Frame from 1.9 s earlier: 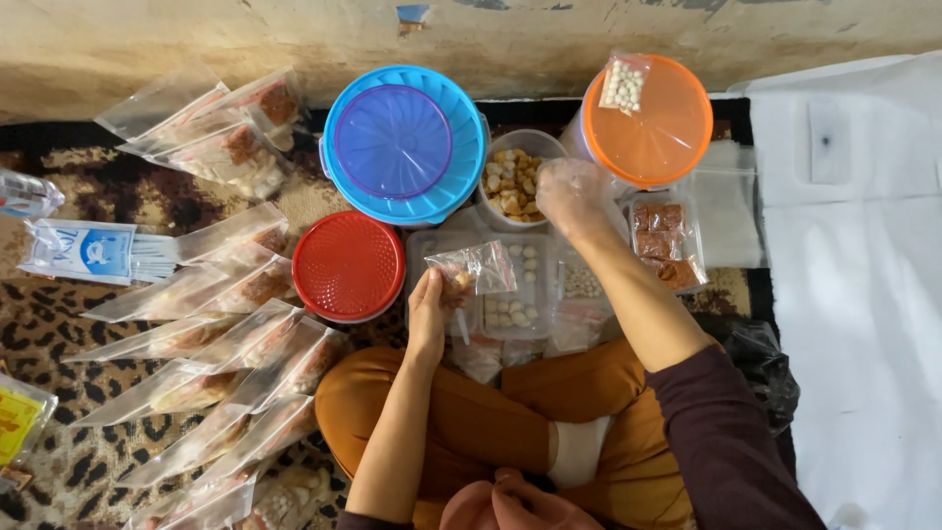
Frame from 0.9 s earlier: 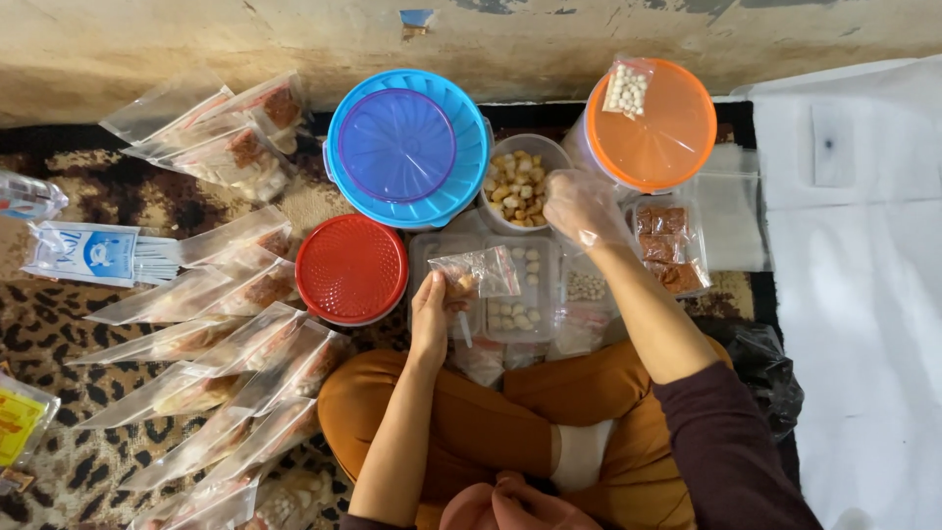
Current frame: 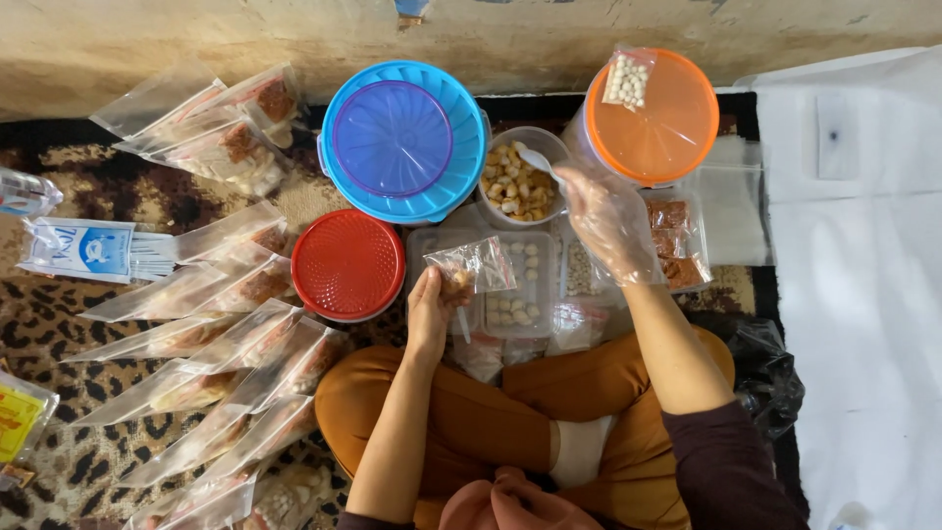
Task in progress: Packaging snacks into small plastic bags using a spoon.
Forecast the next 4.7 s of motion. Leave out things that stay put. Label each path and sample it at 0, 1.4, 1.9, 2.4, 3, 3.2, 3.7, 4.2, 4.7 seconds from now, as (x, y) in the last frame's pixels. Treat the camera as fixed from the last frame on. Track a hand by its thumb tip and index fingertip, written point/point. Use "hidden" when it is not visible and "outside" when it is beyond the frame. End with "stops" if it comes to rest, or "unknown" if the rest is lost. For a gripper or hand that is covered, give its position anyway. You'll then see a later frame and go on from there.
small clear zip bag of yellow snacks: (471, 269) (472, 269) (473, 269) (470, 268) (469, 266) (468, 265) (485, 275) (489, 273) (494, 274)
white plastic spoon: (543, 165) (526, 188) (516, 187) (521, 206) (540, 268) (535, 271) (506, 271) (517, 277) (518, 271)
left hand: (433, 269)/(451, 271) (433, 268)/(452, 268) (433, 269)/(452, 269) (431, 269)/(448, 273) (430, 268)/(446, 271) (431, 268)/(448, 271) (464, 276)/(471, 274) (472, 281)/(476, 269) (484, 289)/(484, 280)
right hand: (570, 182)/(549, 172) (554, 203)/(539, 198) (538, 196)/(526, 188) (546, 220)/(531, 211) (571, 278)/(558, 271) (560, 280)/(545, 271) (525, 286)/(513, 277) (562, 294)/(543, 288) (559, 292)/(541, 285)

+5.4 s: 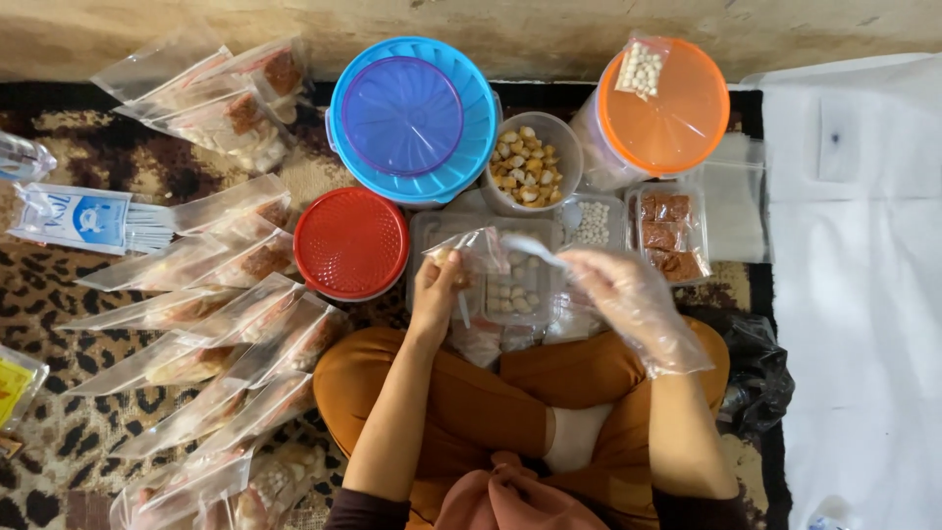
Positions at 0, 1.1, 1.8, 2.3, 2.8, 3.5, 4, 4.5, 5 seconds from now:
white plastic spoon: (540, 252) (568, 172) (548, 178) (537, 182) (533, 184) (518, 186) (555, 190) (548, 188) (541, 186)
left hand: (455, 254)/(458, 255) (434, 245)/(455, 250) stops
right hand: (576, 269)/(560, 259) (582, 178)/(577, 178) (541, 185)/(548, 186) (564, 186)/(565, 195) (553, 164)/(552, 170) (540, 194)/(542, 203) (575, 148)/(576, 151) (604, 174)/(603, 190) (547, 195)/(547, 199)

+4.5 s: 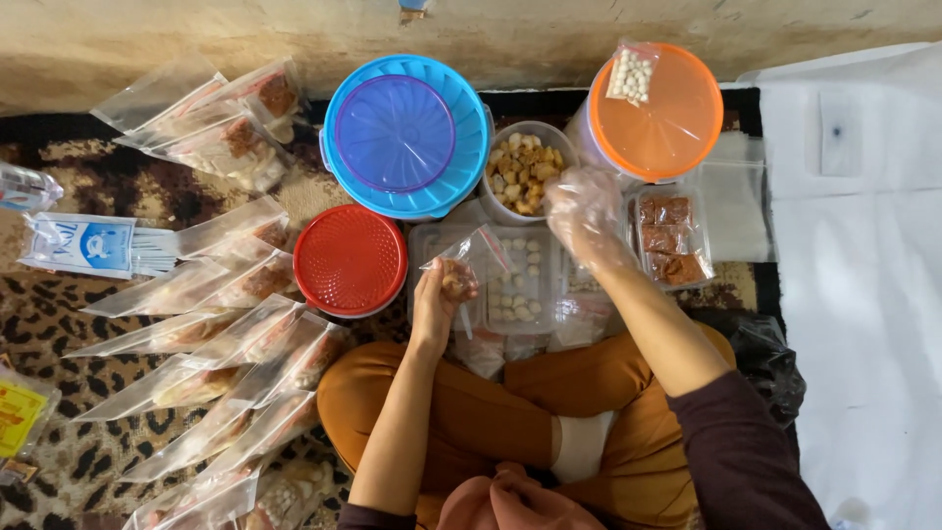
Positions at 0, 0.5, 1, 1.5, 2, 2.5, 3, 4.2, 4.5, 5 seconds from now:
white plastic spoon: (541, 199) (533, 197) (525, 196) (520, 201) (537, 209) (541, 241) (529, 247) (506, 257) (510, 276) (511, 267)
left hand: (434, 259)/(455, 264) (434, 259)/(455, 266) (434, 260)/(455, 265) (434, 259)/(456, 266) (429, 259)/(456, 268) (431, 263)/(457, 271) (432, 262)/(455, 271) (435, 262)/(460, 264) (439, 267)/(458, 274) (464, 269)/(470, 276)
right hand: (595, 184)/(596, 199) (538, 208)/(538, 212) (544, 202)/(530, 196) (541, 206)/(531, 202) (561, 218)/(554, 211) (575, 238)/(559, 234) (561, 247)/(547, 243) (533, 259)/(523, 266) (547, 276)/(549, 276) (540, 266)/(540, 263)

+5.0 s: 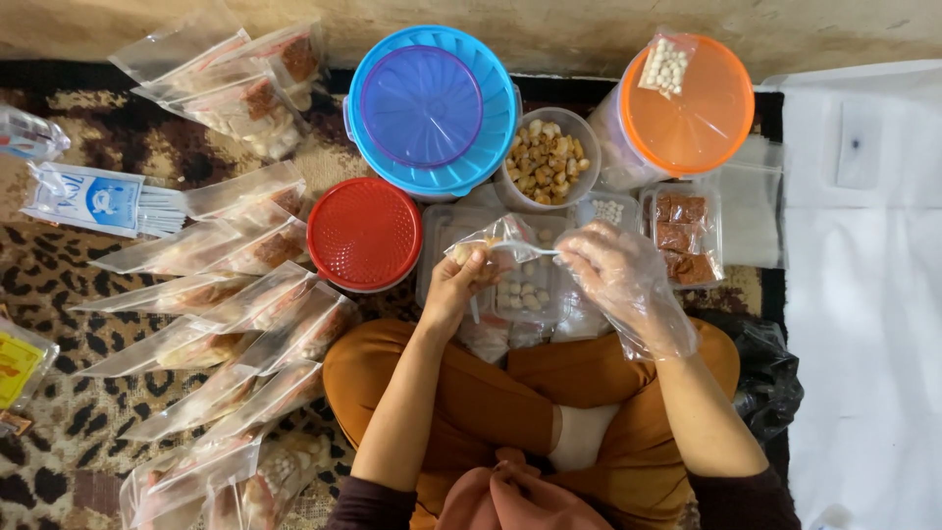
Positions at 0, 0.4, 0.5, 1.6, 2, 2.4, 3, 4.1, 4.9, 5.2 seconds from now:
small clear zip bag of yellow snacks: (493, 244) (499, 248) (497, 244) (493, 243) (490, 247) (490, 245) (490, 245) (513, 260) (576, 366) (577, 403)
white plastic spoon: (534, 249) (551, 237) (575, 206) (508, 38) (681, 243) (591, 170) (549, 158) (553, 148) stops
round translucent purple lid: (421, 106) (421, 106) (421, 106) (457, 106) (624, 198) (559, 157) stops
left hand: (482, 249)/(487, 257) (482, 252)/(491, 245) (479, 250)/(488, 242) (467, 241)/(482, 245) (460, 240)/(481, 244) (458, 238)/(481, 241) (459, 238)/(482, 243) (503, 279)/(505, 266) (590, 384)/(582, 369) (588, 370)/(584, 363)
right hand: (564, 250)/(564, 247) (590, 249)/(595, 245) (611, 223)/(616, 217) (492, 88)/(500, 92) (638, 234)/(620, 225) (572, 198)/(578, 174) (550, 192)/(554, 181) (558, 307)/(551, 283) (605, 396)/(605, 377) (597, 414)/(598, 405)

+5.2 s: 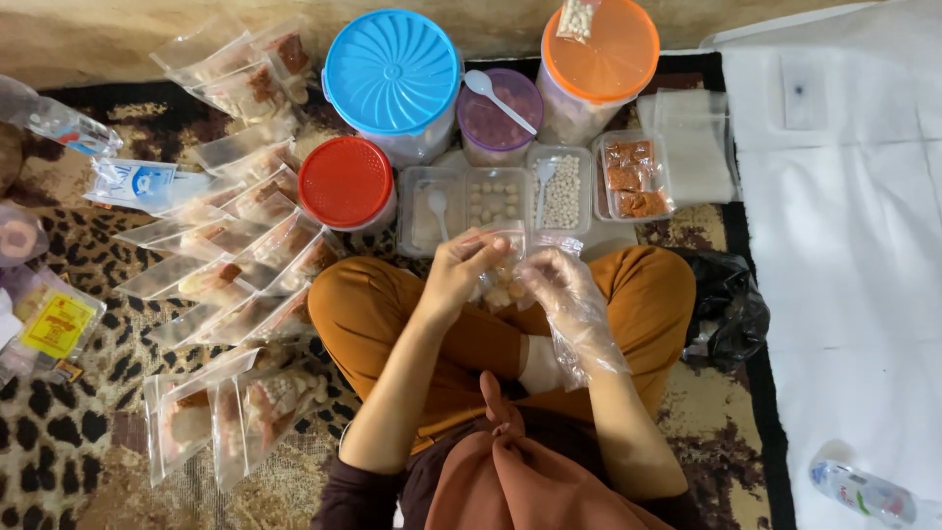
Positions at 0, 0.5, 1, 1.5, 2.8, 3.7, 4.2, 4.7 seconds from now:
small clear zip bag of yellow snacks: (500, 268) (515, 273) (521, 273) (508, 260) (511, 251) (504, 247) (507, 261) (506, 265)
left hand: (506, 237)/(507, 238) (532, 254)/(530, 249) (520, 268)/(523, 242) (512, 244)/(512, 220) (487, 223)/(500, 230) (493, 220)/(495, 231) (498, 236)/(499, 245) (481, 231)/(504, 245)
right hand: (515, 271)/(519, 269) (521, 262)/(524, 267) (532, 254)/(541, 266) (510, 276)/(524, 256) (505, 242)/(515, 235) (498, 217)/(507, 226) (511, 229)/(509, 242) (516, 228)/(517, 251)

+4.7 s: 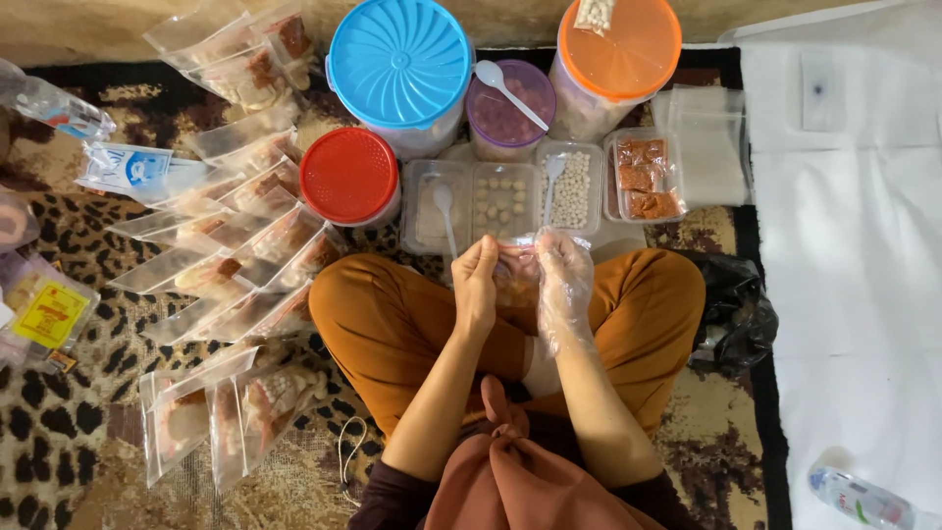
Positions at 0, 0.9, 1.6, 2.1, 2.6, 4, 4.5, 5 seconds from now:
small clear zip bag of yellow snacks: (517, 269) (510, 256) (518, 249) (595, 176) (644, 11) stops
larger empty clear plastic bag: hidden hidden hidden hidden hidden (731, 103) (765, 141) (710, 136)
left hand: (491, 233)/(515, 247) (473, 228)/(495, 233) (501, 266)/(502, 260) (475, 240)/(480, 236) (460, 220)/(469, 220) (465, 218)/(475, 223) (467, 218)/(476, 224) (472, 228)/(483, 229)
right hand: (529, 232)/(530, 255) (504, 250)/(513, 251) (506, 260)/(506, 260) (607, 186)/(602, 195) (664, 11)/(661, 14) (750, 179)/(741, 140) (788, 142)/(786, 139) (793, 138)/(780, 122)

